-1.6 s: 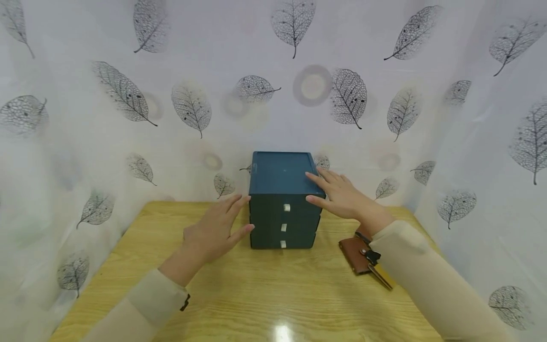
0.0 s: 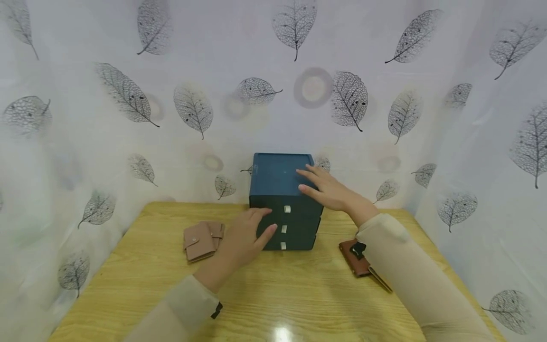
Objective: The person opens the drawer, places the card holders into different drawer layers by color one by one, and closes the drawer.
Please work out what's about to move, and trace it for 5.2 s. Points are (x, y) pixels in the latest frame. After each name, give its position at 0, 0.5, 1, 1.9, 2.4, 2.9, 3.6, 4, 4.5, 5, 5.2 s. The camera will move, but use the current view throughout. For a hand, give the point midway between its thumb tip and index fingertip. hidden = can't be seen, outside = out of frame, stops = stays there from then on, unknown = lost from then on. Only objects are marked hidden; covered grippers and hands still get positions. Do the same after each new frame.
dark blue drawer with white pull tab: (287, 206) (287, 206) (287, 206) (287, 206) (287, 206) (288, 210) (288, 212) (288, 213) (289, 219) (290, 224) (290, 226)
left hand: (274, 218) (281, 217) (286, 216) (288, 212) (289, 215) (289, 220) (290, 221) (290, 224) (290, 230) (292, 237) (291, 240)

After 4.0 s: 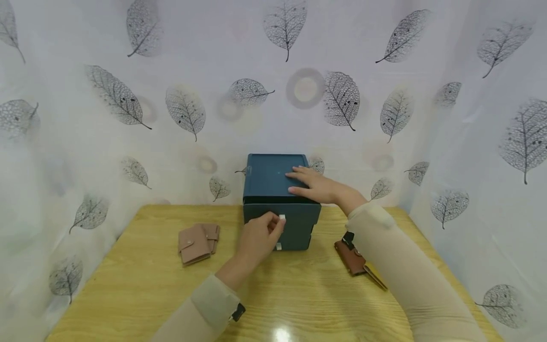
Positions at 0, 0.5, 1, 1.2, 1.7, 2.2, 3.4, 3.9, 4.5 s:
dark blue drawer with white pull tab: (282, 214) (283, 219) (284, 225) (284, 226) stops
left hand: (284, 224) (284, 230) (286, 238) (285, 240) (285, 243) (285, 244) (257, 259) (238, 255) (212, 232)

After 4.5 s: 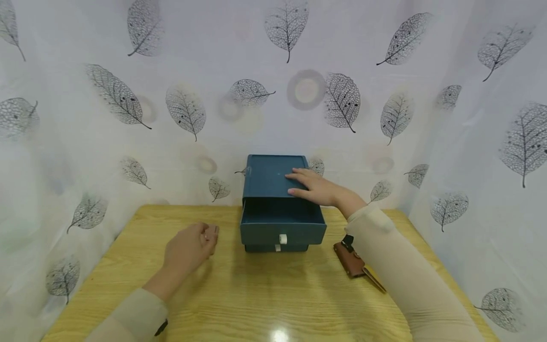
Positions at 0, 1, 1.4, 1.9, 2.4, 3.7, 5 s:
pink card holder: hidden (193, 242) (193, 241) (191, 241) (190, 240) (199, 223) (225, 200)
left hand: (211, 232) (204, 243) (204, 241) (199, 237) (196, 234) (201, 217) (230, 197)

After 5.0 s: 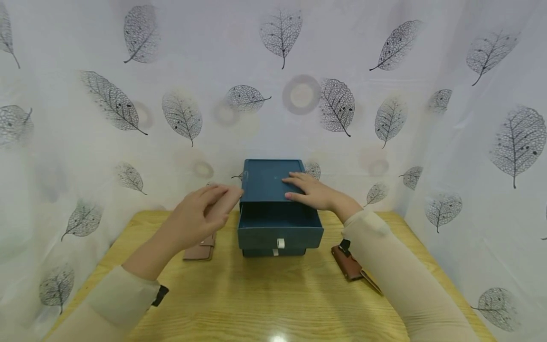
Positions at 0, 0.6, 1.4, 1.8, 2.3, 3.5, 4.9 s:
pink card holder: (222, 204) (249, 198) (265, 202) (273, 204) (270, 224) stops
left hand: (227, 201) (250, 200) unknown

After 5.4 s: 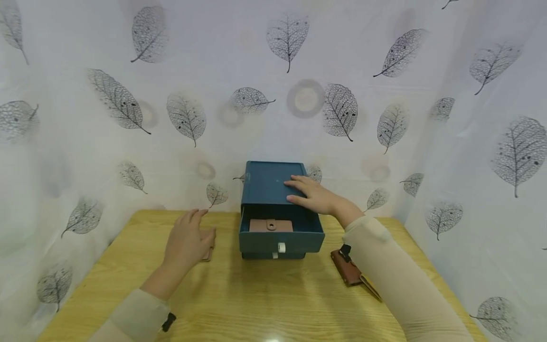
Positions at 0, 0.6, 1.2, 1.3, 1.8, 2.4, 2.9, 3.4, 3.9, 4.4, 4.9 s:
pink card holder: (206, 249) (206, 249) (206, 249) (206, 249) (203, 246) (203, 246) (204, 245) (203, 246) (204, 245) (202, 243) (205, 235)
left hand: (209, 220) (204, 225) (204, 231) (203, 232) (205, 239) (207, 248) (207, 248) (203, 249) (204, 247) (202, 242) (210, 227)

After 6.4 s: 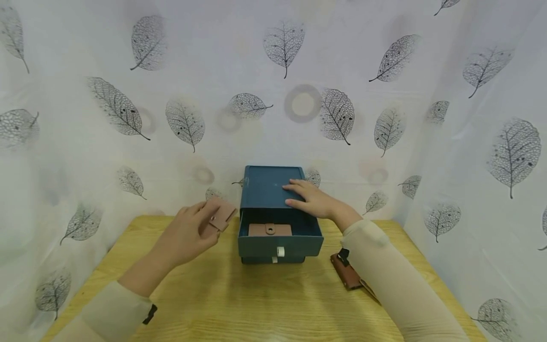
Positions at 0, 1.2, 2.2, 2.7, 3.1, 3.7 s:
pink card holder: (217, 215) (247, 205) (269, 209) (273, 211) (275, 219) (272, 226)
left hand: (216, 219) (246, 211) (267, 214) (271, 217) stops

